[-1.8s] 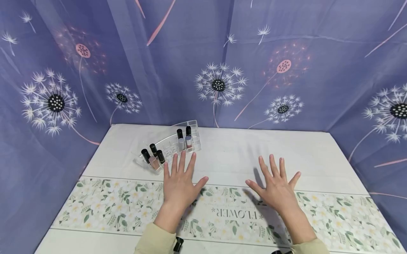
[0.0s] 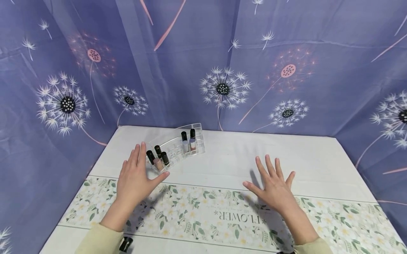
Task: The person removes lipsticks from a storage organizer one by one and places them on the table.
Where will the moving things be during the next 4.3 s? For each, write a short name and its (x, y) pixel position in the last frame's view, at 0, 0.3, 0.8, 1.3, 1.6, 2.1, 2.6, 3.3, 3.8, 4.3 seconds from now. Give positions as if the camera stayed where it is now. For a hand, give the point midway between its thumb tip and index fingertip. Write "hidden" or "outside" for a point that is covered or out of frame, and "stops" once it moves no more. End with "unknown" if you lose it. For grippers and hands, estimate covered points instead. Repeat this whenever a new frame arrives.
black lipstick: (151, 157) (151, 157) (151, 157) (151, 157) (151, 157) (151, 157) (151, 157) (151, 157) (153, 155) (158, 153)
left hand: (157, 158) (151, 157) (149, 156) (150, 156) (150, 156) (151, 158) (153, 158) (153, 158) (155, 157) (160, 155)

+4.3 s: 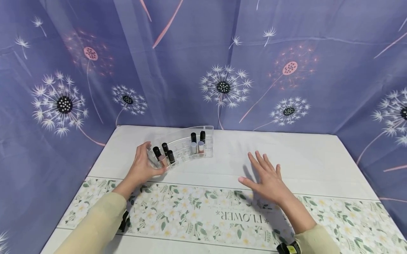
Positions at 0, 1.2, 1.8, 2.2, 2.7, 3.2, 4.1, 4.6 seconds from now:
clear acrylic lipstick organizer: (183, 148) (204, 153) (213, 154) (216, 154) (217, 154) (222, 154) stops
black lipstick: (158, 153) (180, 150) (188, 149) (191, 149) (192, 149) (197, 148) stops
black lipstick with label: (165, 148) (188, 147) (197, 147) (200, 147) (200, 148) (205, 146) stops
pink lipstick: (163, 162) (183, 159) (192, 159) (194, 159) (194, 159) (199, 158) stops
left hand: (160, 155) (182, 152) (191, 152) (193, 152) (194, 151) (199, 150) (198, 149) (194, 148)

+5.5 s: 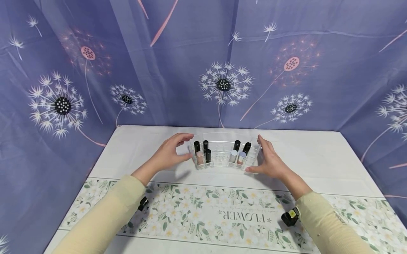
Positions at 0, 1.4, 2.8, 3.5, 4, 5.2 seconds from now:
black lipstick: (197, 147) (197, 147) (196, 144) (188, 146) (182, 155) (172, 176)
left hand: (195, 145) (199, 144) (199, 140) (190, 142) (184, 151) (173, 172)

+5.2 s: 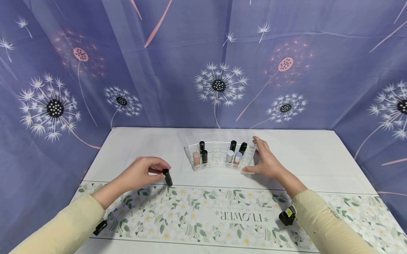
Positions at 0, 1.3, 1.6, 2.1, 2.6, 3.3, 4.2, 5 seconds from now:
left hand: (169, 174) (171, 172) (176, 165) (184, 154) (195, 145) (205, 142) stops

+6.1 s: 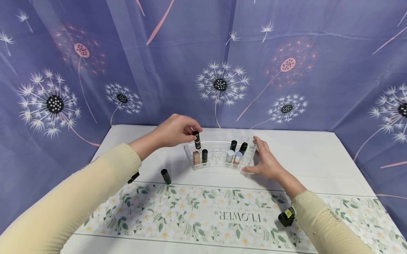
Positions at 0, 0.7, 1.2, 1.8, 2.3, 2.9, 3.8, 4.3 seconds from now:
black lipstick with label: (197, 140) (192, 154) (187, 164) (184, 173) (183, 175) stops
left hand: (200, 135) (195, 149) (191, 161) (188, 171) (186, 173) (186, 175) (192, 166) (195, 154)

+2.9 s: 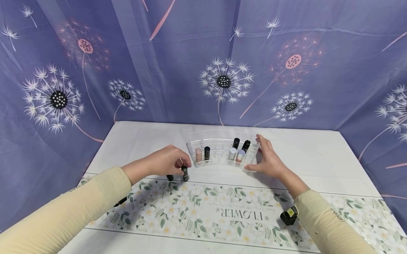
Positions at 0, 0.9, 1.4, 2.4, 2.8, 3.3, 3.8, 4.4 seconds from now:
left hand: (188, 172) (194, 164) (198, 152) (201, 151) (202, 152) (202, 152) (201, 150) (200, 149)

